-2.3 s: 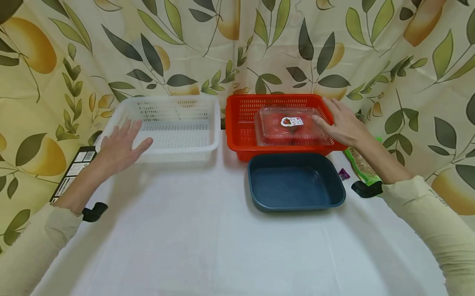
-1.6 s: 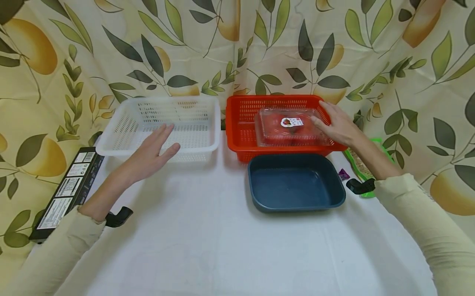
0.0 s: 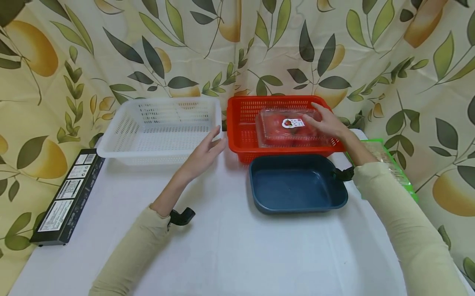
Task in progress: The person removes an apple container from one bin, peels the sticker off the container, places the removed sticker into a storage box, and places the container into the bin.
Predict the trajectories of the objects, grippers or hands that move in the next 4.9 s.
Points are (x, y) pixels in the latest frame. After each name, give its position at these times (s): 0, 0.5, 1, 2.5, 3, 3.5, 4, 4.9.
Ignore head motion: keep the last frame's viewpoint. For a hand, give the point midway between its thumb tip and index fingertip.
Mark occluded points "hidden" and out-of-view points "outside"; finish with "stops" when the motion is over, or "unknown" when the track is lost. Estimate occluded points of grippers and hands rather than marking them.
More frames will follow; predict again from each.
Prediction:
clear plastic container of red fruit: (293, 128) (292, 128) (289, 128) (288, 129) (283, 127) (280, 124) stops
white sticker with fruit picture: (293, 123) (292, 123) (289, 124) (287, 124) (281, 120) (276, 118) stops
left hand: (232, 132) (248, 134) (247, 137) stops

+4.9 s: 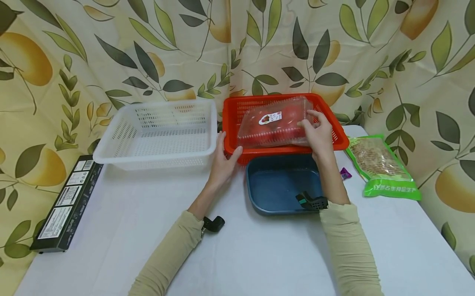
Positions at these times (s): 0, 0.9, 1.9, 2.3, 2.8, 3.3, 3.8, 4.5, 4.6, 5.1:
clear plastic container of red fruit: (275, 123) (278, 113) (277, 110) (256, 116) (236, 123) (213, 161) (198, 199) (197, 209) (193, 210) (190, 211)
white sticker with fruit picture: (270, 118) (277, 105) (276, 101) (252, 107) (235, 114) (211, 149) (195, 189) (193, 202) (191, 203) (188, 203)
left hand: (242, 138) (241, 138) (238, 128) (219, 116) (203, 115) (176, 147) (170, 176) (173, 193) (170, 194) (171, 189)
right hand: (312, 114) (326, 106) (325, 106) (303, 109) (287, 117) (265, 141) (248, 177) (241, 189) (238, 191) (232, 189)

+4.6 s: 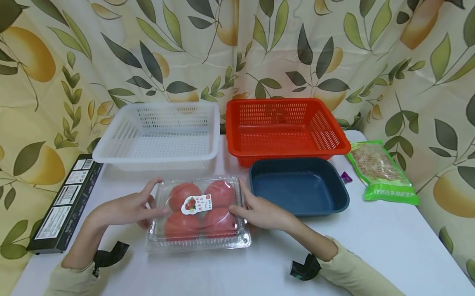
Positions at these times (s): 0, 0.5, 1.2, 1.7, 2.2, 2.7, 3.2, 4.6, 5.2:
white sticker with fruit picture: (197, 204) (190, 204) (182, 214) stops
left hand: (175, 195) (176, 190) (181, 187) stops
right hand: (243, 193) (237, 190) (185, 205) (186, 207) (185, 209) (188, 212) (190, 210) (190, 217) (191, 217)

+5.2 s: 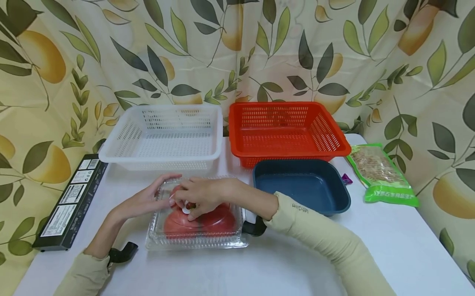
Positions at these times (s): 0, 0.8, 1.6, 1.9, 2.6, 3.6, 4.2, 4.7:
right hand: (194, 215) (185, 209) (185, 208) (189, 206) (191, 210) (190, 209) (194, 209) (198, 204)

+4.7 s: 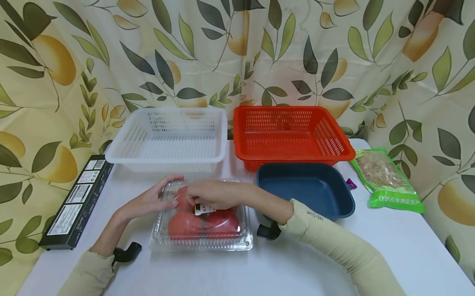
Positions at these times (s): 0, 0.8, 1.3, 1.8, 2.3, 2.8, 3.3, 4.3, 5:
white sticker with fruit picture: (204, 209) (205, 208) (207, 206) (210, 202) (211, 203) (210, 202) (214, 197) (212, 198) (220, 198)
right hand: (203, 205) (207, 207) (209, 203) (213, 195) (212, 197) (213, 196) (214, 193) (215, 195) (220, 192)

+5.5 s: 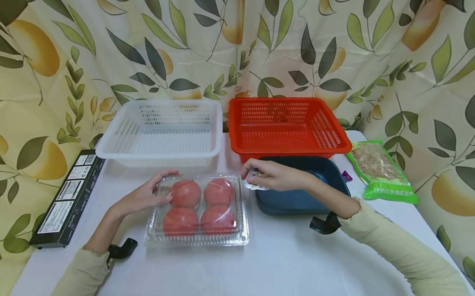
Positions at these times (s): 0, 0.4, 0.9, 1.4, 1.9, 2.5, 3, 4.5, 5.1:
white sticker with fruit picture: (256, 184) (282, 188) (287, 189) stops
right hand: (255, 180) (282, 186) (287, 188) (286, 186) (286, 185) (285, 185) (285, 188) (295, 190) (303, 191)

